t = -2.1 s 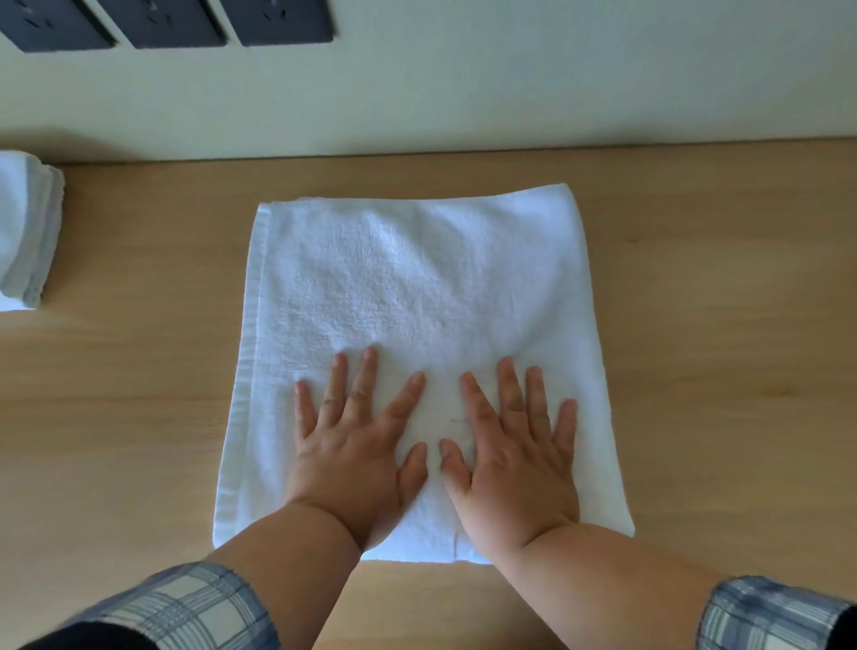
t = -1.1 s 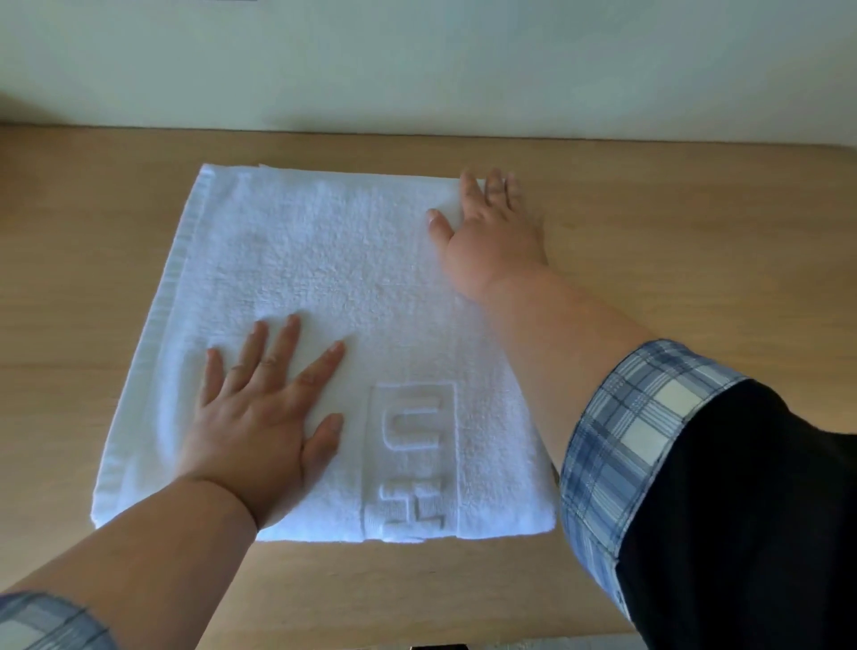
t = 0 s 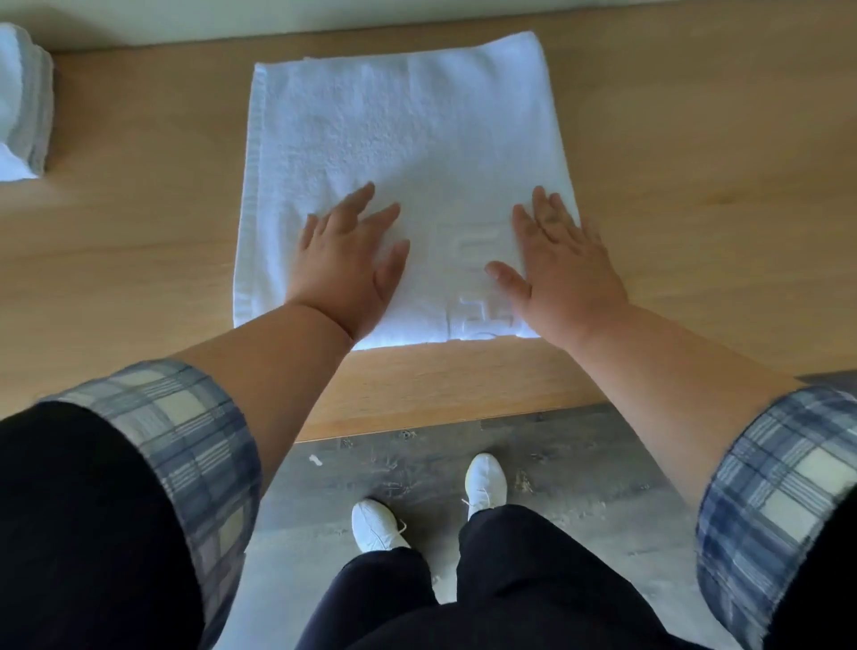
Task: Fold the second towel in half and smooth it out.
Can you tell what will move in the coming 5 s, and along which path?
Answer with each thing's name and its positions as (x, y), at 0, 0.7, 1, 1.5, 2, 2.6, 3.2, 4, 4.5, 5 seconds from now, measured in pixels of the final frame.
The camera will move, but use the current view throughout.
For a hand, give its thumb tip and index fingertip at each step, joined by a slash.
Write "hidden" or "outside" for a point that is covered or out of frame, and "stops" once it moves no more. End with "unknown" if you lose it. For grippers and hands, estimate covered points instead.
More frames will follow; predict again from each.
white towel with embossed lettering: (404, 194) (411, 224) (417, 258) (409, 234) (408, 169) (407, 184) stops
left hand: (402, 239)/(392, 204) (246, 336)/(304, 278) (266, 359)/(295, 317) (199, 239)/(181, 227) (211, 97)/(180, 118) (260, 116)/(230, 127) (441, 151)/(443, 96) (444, 165)/(428, 93) (441, 175)/(430, 105) (302, 170)/(247, 98)
right hand: (489, 265)/(518, 205) (566, 324)/(555, 280) (590, 352)/(588, 313) (614, 255)/(624, 239) (569, 72)/(568, 87) (549, 102)/(556, 123) (475, 113)/(465, 62) (428, 149)/(439, 103) (431, 145)/(440, 100) (440, 139)/(460, 85)

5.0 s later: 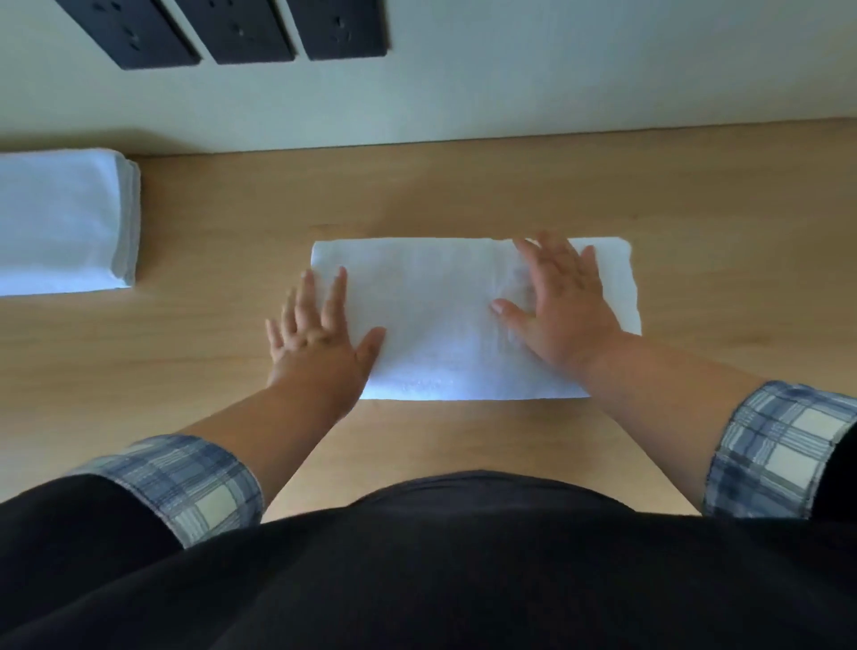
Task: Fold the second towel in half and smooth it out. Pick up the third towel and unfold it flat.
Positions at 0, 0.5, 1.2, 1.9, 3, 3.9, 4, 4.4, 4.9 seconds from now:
white towel with embossed lettering: (469, 319) (471, 321) (466, 334) (212, 412) outside outside stops
left hand: (375, 325)/(332, 266) (329, 338)/(310, 300) (332, 332)/(334, 314) (31, 453)/outside outside outside outside outside outside/(105, 498)
right hand: (498, 299)/(518, 242) (594, 316)/(603, 286) (594, 336)/(599, 297) (357, 411)/(377, 340) outside outside/(26, 131) outside/(60, 132) outside/(78, 187) outside

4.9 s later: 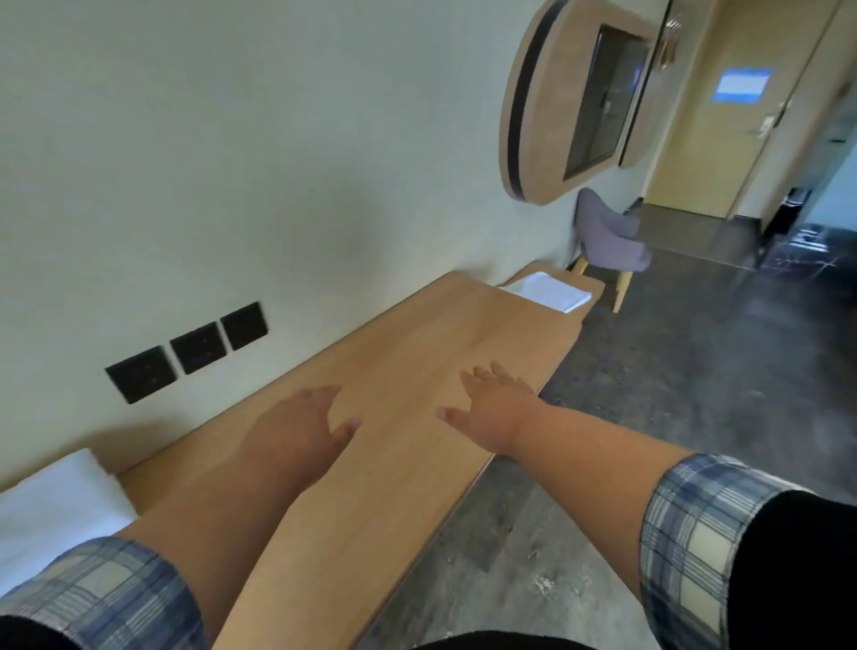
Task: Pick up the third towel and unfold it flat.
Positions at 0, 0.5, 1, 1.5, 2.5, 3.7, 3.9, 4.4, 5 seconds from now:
plain white towel: (546, 291) (546, 291) (546, 291) (546, 291) (546, 291) (524, 313) (523, 310) (522, 313) (528, 306)
left hand: (358, 416)/(337, 377) (598, 372)/(567, 340) (618, 295)/(596, 278) (625, 284)/(607, 273) (555, 284)/(540, 276) (526, 311)/(514, 305) (525, 311)/(514, 305) (525, 310)/(514, 303) (511, 300)/(506, 296)
right hand: (438, 404)/(462, 364) (687, 351)/(701, 323) (681, 301)/(698, 287) (685, 293)/(698, 288) (572, 275)/(569, 269) (510, 290)/(518, 286) (521, 288)/(525, 287) (513, 291)/(521, 285) (536, 294)/(531, 293)

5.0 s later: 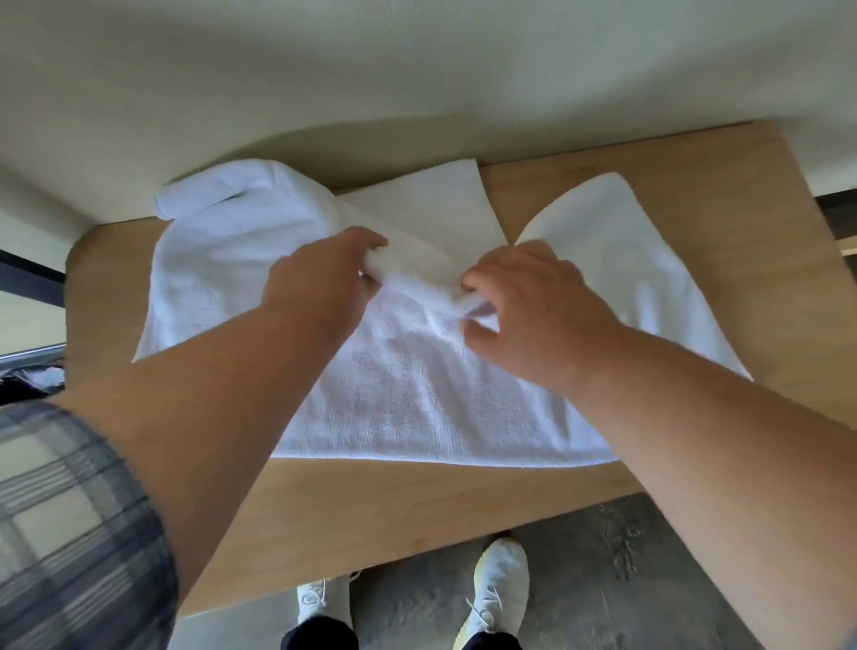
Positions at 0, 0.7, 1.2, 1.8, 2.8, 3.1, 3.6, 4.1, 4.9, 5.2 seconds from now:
plain white towel: (428, 328) (535, 489) hidden hidden hidden hidden hidden hidden hidden hidden
left hand: (375, 266)/(376, 233) (370, 349)/(164, 457) unknown
right hand: (464, 325)/(472, 294) (730, 344)/outside unknown

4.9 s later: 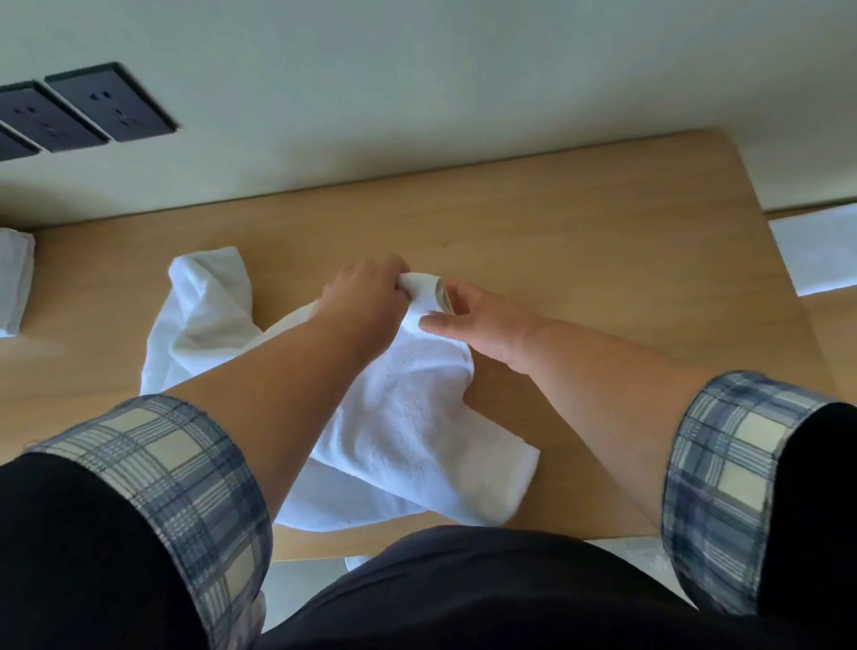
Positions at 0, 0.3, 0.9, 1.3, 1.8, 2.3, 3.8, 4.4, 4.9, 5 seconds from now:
plain white towel: (368, 395) (388, 373) (377, 351) (353, 364) (321, 354) (291, 368) (290, 359) (327, 342) (319, 346) (319, 346)
left hand: (391, 287)/(406, 279) (443, 235)/(449, 206) (501, 394)/(515, 348) (391, 386)/(401, 382) (131, 392)/(115, 370) (132, 331)/(129, 336) (82, 311)/(92, 308) (95, 282)/(106, 270) (136, 421)/(135, 374) (128, 412)/(113, 368)
right hand: (417, 325)/(425, 293) (475, 324)/(495, 327) (556, 317)/(574, 264) (419, 362)/(411, 340) (162, 408)/(171, 378) (164, 425)/(183, 374) (116, 419)/(130, 363) (126, 436)/(153, 371) (137, 436)/(154, 367) (140, 435)/(163, 367)

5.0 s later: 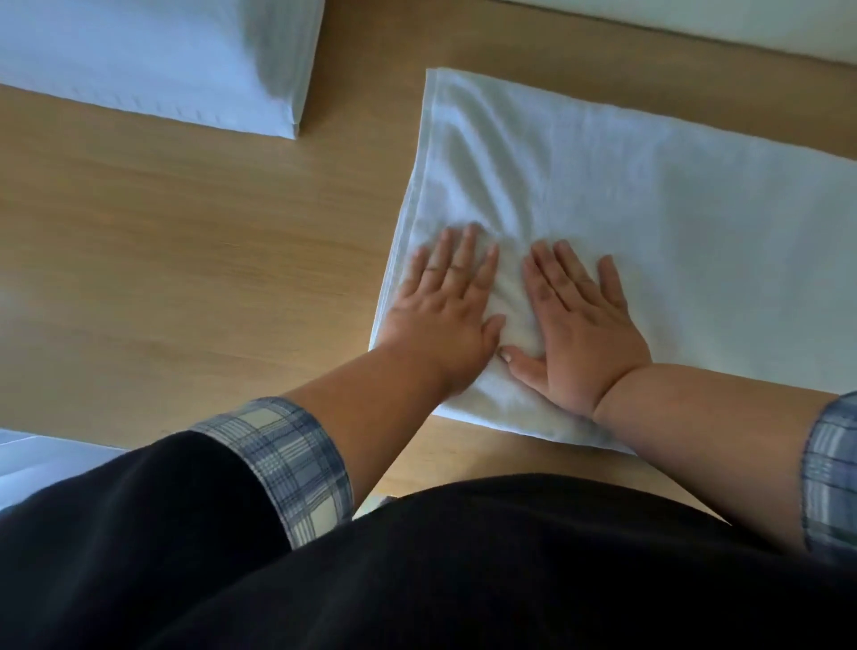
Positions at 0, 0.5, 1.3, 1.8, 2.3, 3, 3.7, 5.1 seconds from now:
left hand: (497, 309)/(486, 240) (507, 219)/(518, 154) (462, 314)/(440, 248) (532, 147)/(517, 90) (493, 337)/(502, 275) (525, 356)/(517, 287) (837, 434)/(845, 367) (779, 386)/(774, 310)
right hand: (502, 344)/(531, 257) (501, 344)/(533, 257) (493, 361)/(531, 260) (494, 360)/(526, 251) (500, 348)/(542, 249) (695, 374)/(742, 318) outside (767, 285)/(753, 228)

